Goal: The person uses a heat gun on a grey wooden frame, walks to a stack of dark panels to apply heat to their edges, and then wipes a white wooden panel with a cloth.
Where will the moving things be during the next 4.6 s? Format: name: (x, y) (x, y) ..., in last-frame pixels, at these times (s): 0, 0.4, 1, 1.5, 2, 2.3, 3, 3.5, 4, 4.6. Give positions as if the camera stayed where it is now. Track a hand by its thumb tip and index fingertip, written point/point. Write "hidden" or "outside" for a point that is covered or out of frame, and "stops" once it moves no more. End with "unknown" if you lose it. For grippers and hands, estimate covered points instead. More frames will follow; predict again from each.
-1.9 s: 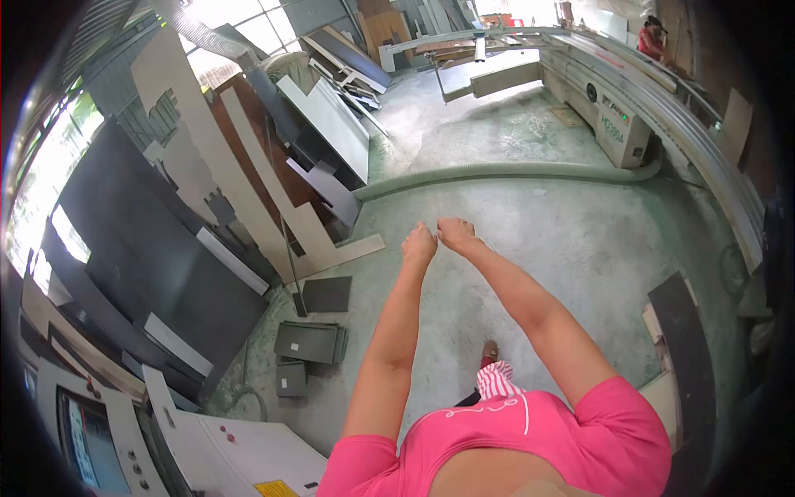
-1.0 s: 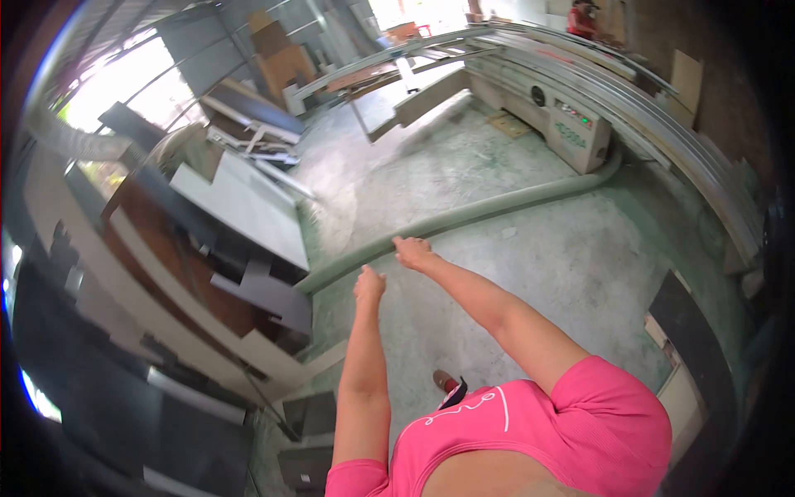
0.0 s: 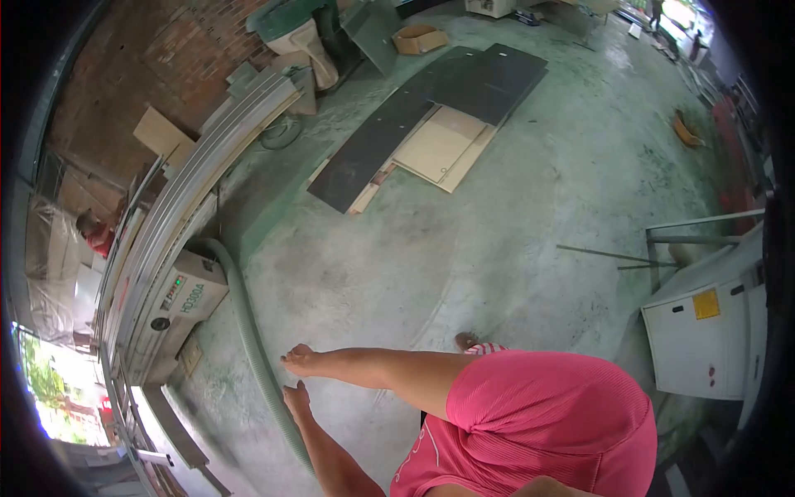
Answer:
left hand: (301, 383)/(290, 388) (330, 365)/(330, 374) (428, 190)/(417, 193) (549, 48)/(542, 48) (545, 26)/(541, 27) (564, 23)/(560, 23) (587, 15)/(583, 15) (590, 6)/(587, 6) (586, 2)/(583, 3) outside
right hand: (296, 368)/(290, 362) (324, 336)/(321, 334) (461, 185)/(459, 181) (567, 54)/(565, 53) (563, 30)/(562, 29) (579, 29)/(579, 28) (599, 18)/(598, 19) (598, 10)/(598, 10) (596, 6)/(596, 8) (594, 3)/(593, 4)

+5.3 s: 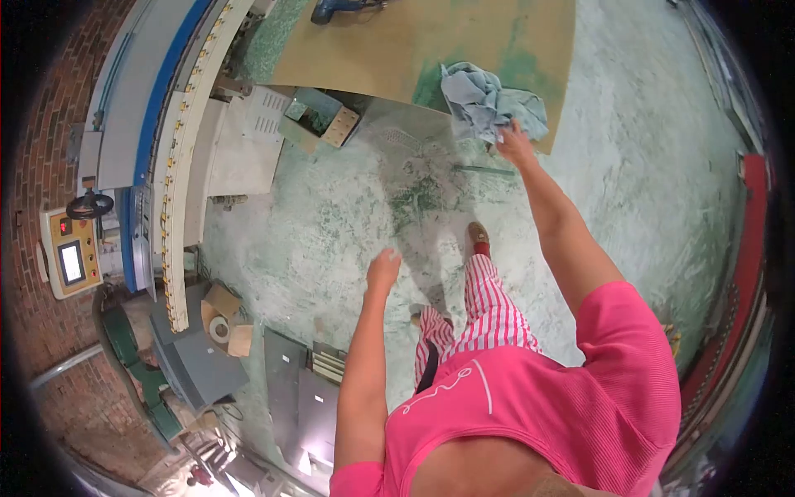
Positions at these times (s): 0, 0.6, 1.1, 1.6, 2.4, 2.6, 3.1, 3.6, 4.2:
light blue-grey cloth: (517, 114) (378, 314) outside outside outside outside outside outside outside
left hand: (400, 255)/(391, 250) (383, 333)/(397, 328) outside outside outside outside outside stops
right hand: (504, 142)/(505, 130) (425, 389)/(411, 387) outside outside outside outside outside stops

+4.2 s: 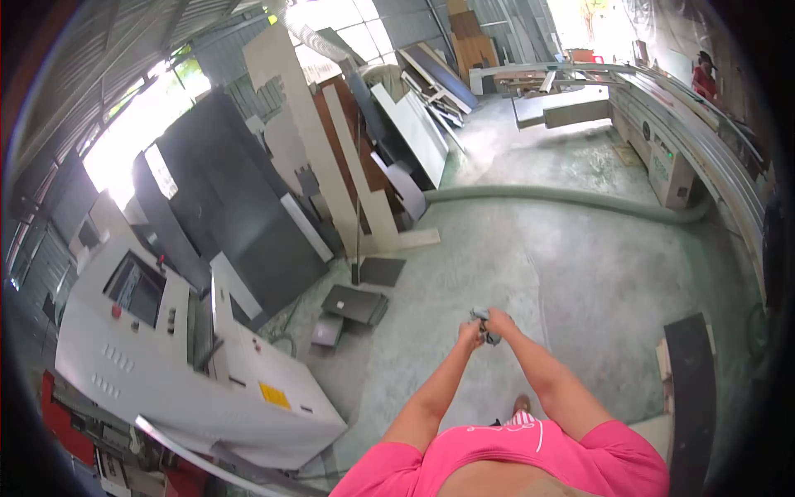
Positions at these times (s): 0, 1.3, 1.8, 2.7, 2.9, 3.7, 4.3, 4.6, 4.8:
light blue-grey cloth: (484, 326) (461, 160) (459, 137) (436, 121) (435, 123) (447, 102) (424, 81) (411, 70) (408, 69)
white wooden panel with rectangular cutout: (442, 127) (442, 127) (442, 127) (442, 127) (442, 127) (442, 127) (415, 77) stops
left hand: (480, 319)/(479, 323) (461, 159)/(462, 161) (458, 137)/(458, 140) (434, 119)/(434, 122) (437, 127)/(437, 129) (438, 96)/(439, 97) (405, 75)/(403, 78) stops
right hand: (485, 322)/(491, 313) (461, 159)/(464, 159) (460, 135)/(461, 135) (436, 121)/(437, 122) (434, 117)/(434, 120) (449, 101)/(448, 102) (426, 81)/(425, 81) (413, 71)/(413, 69) (411, 71)/(410, 68)

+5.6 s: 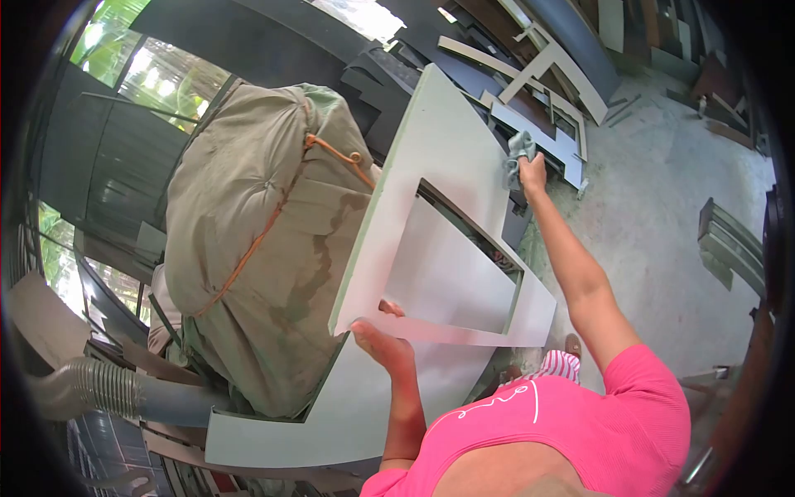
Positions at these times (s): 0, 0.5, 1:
light blue-grey cloth: (519, 157) (524, 232) (505, 142)
left hand: (351, 328)/(378, 298) (361, 337)/(389, 307) (372, 347)/(393, 309)
right hand: (516, 149)/(528, 150) (519, 231)/(530, 218) (509, 155)/(520, 138)

